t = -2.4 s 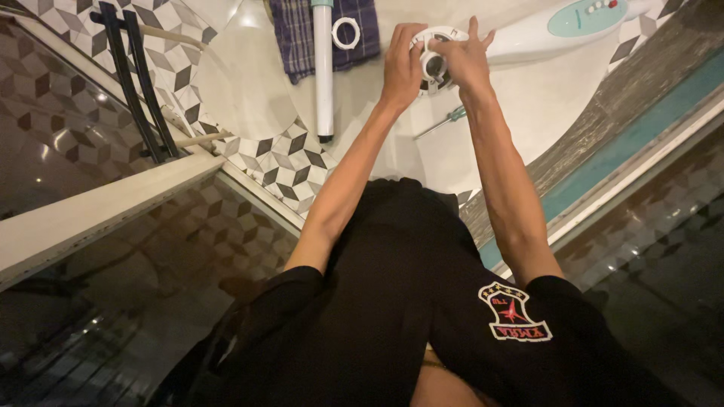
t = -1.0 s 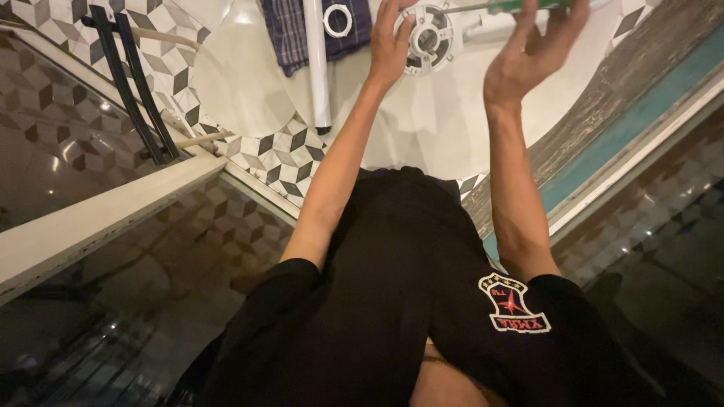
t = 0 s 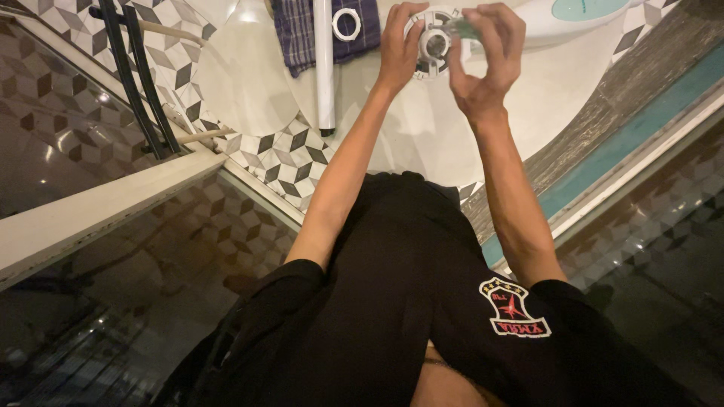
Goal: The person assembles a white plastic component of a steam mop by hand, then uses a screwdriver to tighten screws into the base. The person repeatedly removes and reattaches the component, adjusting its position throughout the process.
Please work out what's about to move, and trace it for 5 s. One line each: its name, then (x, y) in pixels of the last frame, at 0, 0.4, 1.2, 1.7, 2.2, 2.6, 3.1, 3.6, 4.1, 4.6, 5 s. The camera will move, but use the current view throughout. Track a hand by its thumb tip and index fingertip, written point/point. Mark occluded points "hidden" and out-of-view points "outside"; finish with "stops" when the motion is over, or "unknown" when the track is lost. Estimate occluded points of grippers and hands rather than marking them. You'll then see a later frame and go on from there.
green-handled screwdriver: (459, 26) (465, 17) (475, 12) (476, 6) (476, 6) (468, 9) (467, 11) (464, 15) (463, 12) (457, 10) (462, 7)
white fan motor body with teal control panel: (527, 24) (534, 23) (540, 17) (542, 16) (547, 17) (545, 13) (538, 17) (533, 19) (538, 16) stops
left hand: (418, 20)/(422, 7) (420, 21)/(423, 8) (417, 37)/(420, 25) (419, 42)/(421, 17) (434, 47)/(423, 22) (426, 29)/(417, 28) (429, 39)/(416, 33) (430, 38)/(417, 32) stops
right hand: (457, 36)/(471, 13) (475, 17)/outside (477, 20)/outside (485, 13)/outside (481, 8)/outside (479, 21)/outside (467, 16)/outside (472, 23)/outside (473, 19)/outside (470, 17)/outside (476, 10)/outside

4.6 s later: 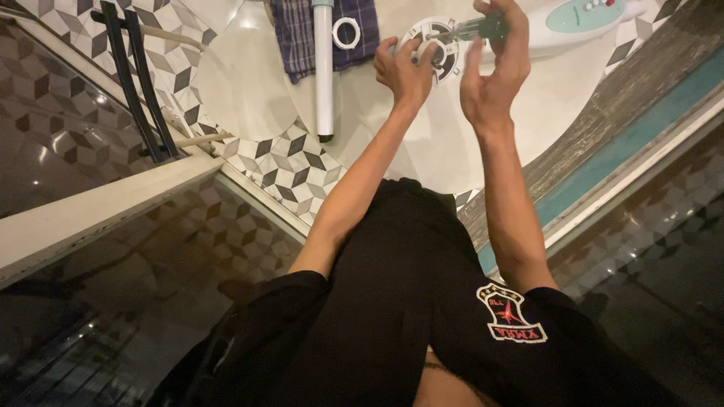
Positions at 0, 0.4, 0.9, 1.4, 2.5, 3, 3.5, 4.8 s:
white fan motor body with teal control panel: (532, 32) (537, 31) (546, 31) (543, 31) (541, 31) (546, 29) (538, 31) (548, 28)
right hand: (475, 34)/outside (480, 28)/outside (476, 24)/(497, 1) (482, 27)/outside (489, 28)/outside (478, 25)/(497, 4) (481, 27)/outside (479, 16)/outside

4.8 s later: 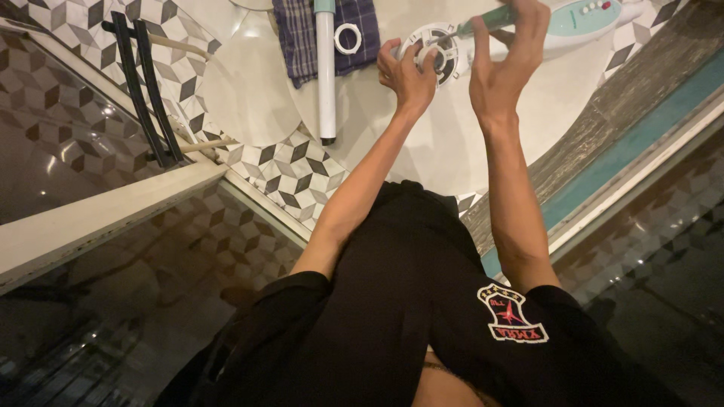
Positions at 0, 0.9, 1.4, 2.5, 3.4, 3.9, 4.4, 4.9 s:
green-handled screwdriver: (469, 26) (470, 29) (475, 22) (472, 20) (476, 23) (487, 23) (503, 52) (460, 19)
white fan motor body with teal control panel: (545, 33) (536, 35) (543, 34) (540, 33) (540, 33) (514, 39) (499, 43) (516, 40)
right hand: (477, 20)/outside (479, 27)/outside (475, 22)/outside (471, 21)/outside (481, 22)/outside (500, 24)/outside (522, 8)/outside (439, 42)/(436, 36)

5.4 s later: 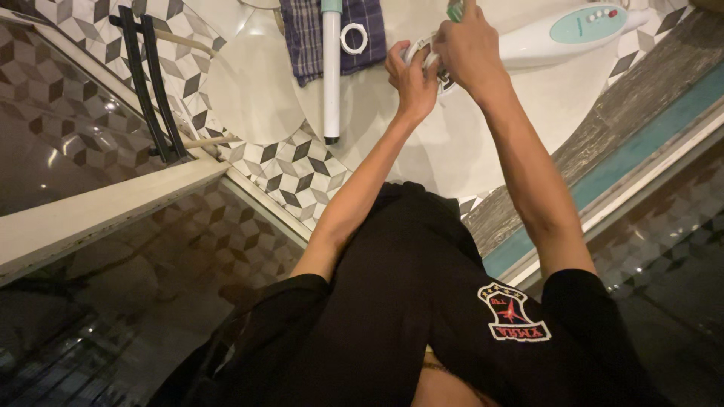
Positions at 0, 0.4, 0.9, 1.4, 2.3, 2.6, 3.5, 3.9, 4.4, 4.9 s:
green-handled screwdriver: (456, 14) (459, 7) (500, 75) (466, 112) (457, 107) stops
white fan motor body with teal control panel: (523, 45) (522, 45) (506, 49) (521, 56) (524, 51) (526, 47) (524, 49) (523, 47) stops
right hand: (436, 47)/(441, 43) (441, 42)/(450, 42) (525, 41)/(542, 4) (492, 97)/(510, 96) (469, 74)/(455, 46) (449, 63)/(443, 38) (441, 54)/(442, 53) (441, 49)/(448, 48) (443, 45)/(449, 47) (445, 59)/(453, 48)

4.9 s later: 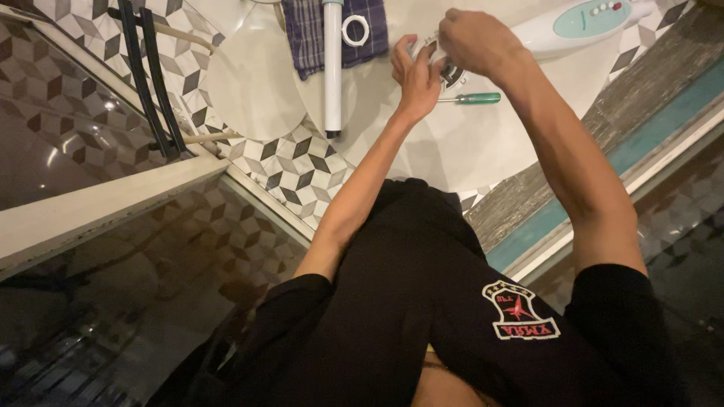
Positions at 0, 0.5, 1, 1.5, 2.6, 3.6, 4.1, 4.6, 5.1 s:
right hand: (449, 53)/(456, 41) (447, 39)/(451, 35) (445, 44)/(453, 44) (446, 49)/(456, 45) (447, 55)/(449, 41) (451, 46)/(458, 43) (452, 57)/(443, 54) (448, 56)/(444, 61) (447, 57)/(440, 67)

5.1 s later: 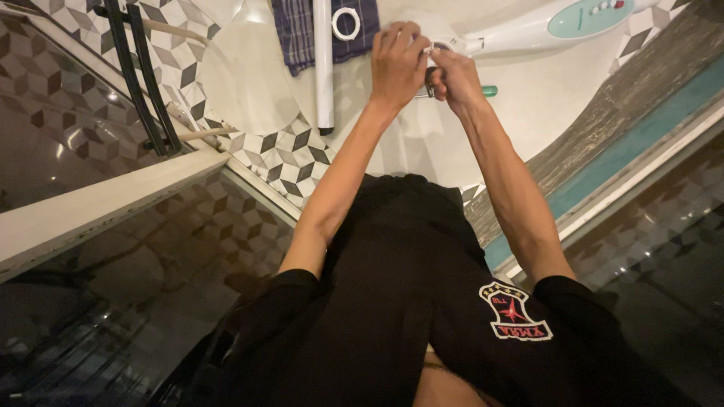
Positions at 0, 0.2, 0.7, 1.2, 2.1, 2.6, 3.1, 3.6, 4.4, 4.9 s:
green-handled screwdriver: (481, 92) (481, 92) (481, 92) (481, 92) (481, 92) (481, 92) (481, 92) (481, 92) (474, 101) (468, 111)
white fan motor body with teal control panel: (520, 34) (521, 33) (519, 36) (517, 35) (523, 56) (530, 86) (533, 67) (534, 17) (525, 28) (520, 34)
left hand: (426, 54)/(426, 46) (431, 54)/(427, 47) (435, 76)/(434, 64) (435, 84)/(426, 64) unknown
right hand: (435, 50)/(429, 60) (434, 49)/(431, 67) (438, 56)/(432, 68) (440, 65)/(434, 75) (443, 86)/(442, 97) (446, 141)/(439, 145) (454, 105)/(448, 110) (455, 23)/(460, 33) (483, 91)/(512, 93) (490, 96)/(505, 94)

